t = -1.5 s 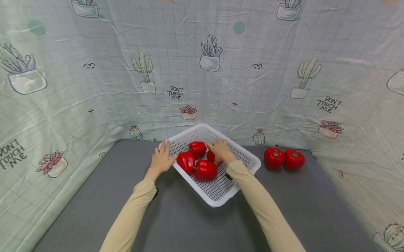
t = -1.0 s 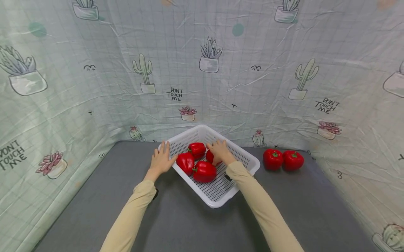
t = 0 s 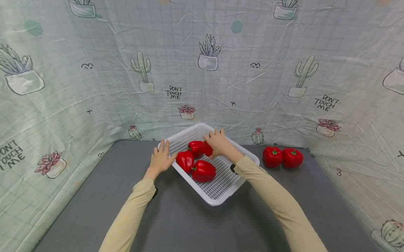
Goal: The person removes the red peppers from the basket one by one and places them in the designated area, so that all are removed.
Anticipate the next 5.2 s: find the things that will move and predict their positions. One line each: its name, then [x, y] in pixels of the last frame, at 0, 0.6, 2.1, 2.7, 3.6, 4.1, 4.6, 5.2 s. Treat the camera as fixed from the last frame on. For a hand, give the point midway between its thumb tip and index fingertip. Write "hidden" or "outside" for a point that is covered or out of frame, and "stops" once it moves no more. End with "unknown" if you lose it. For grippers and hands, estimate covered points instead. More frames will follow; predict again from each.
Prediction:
red bell pepper: [208, 148] [213, 150] [233, 159] [243, 163] [259, 167] [267, 167] [272, 168] [276, 171]
right hand: [205, 149] [210, 152] [230, 162] [240, 162] [257, 168] [264, 167] [270, 169] [274, 171]

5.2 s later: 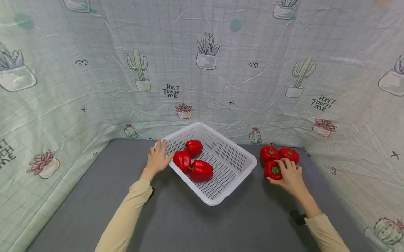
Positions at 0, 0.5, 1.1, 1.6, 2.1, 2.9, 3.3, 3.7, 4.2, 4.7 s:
right hand: [271, 171] [271, 171] [269, 171] [271, 170] [272, 171] [272, 170] [267, 163] [261, 154] [250, 138] [226, 125]

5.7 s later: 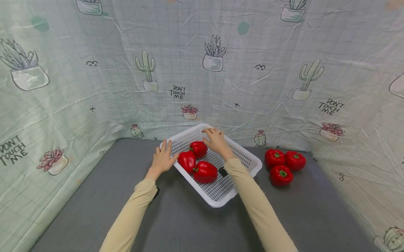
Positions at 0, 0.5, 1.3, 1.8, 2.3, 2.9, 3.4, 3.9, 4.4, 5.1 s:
red bell pepper: [198, 149] [198, 149] [201, 151] [202, 153] [203, 153] [202, 151] [202, 149] [207, 146] [216, 148] [226, 155]
right hand: [201, 135] [196, 144] [196, 154] [198, 155] [198, 154] [196, 151] [196, 151] [202, 149] [210, 152] [219, 157]

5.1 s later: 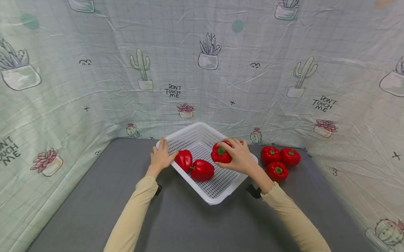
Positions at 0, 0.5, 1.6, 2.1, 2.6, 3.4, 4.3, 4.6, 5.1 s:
red bell pepper: [222, 153] [234, 161] [268, 172] [288, 173] [302, 171] [302, 168] [298, 171] [298, 172] [296, 174]
right hand: [215, 155] [228, 162] [263, 172] [283, 171] [297, 167] [298, 163] [295, 167] [295, 169] [295, 175]

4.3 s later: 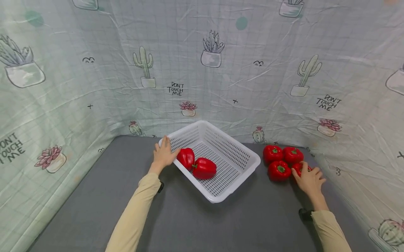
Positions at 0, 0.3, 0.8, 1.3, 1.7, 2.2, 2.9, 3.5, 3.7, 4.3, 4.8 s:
right hand: [297, 166] [297, 168] [297, 174] [294, 171] [293, 171] [295, 172] [282, 160] [264, 148] [258, 140] [232, 119] [201, 121]

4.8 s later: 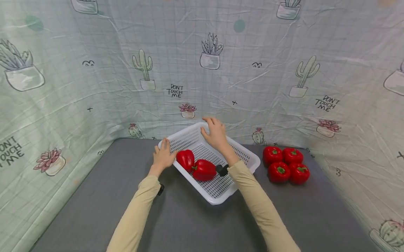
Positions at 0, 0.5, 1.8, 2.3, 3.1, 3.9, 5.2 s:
red bell pepper: [186, 160] [186, 160] [184, 160] [185, 159] [188, 153] [190, 148] [208, 153]
right hand: [201, 123] [188, 135] [182, 156] [182, 158] [184, 153] [184, 150] [201, 157]

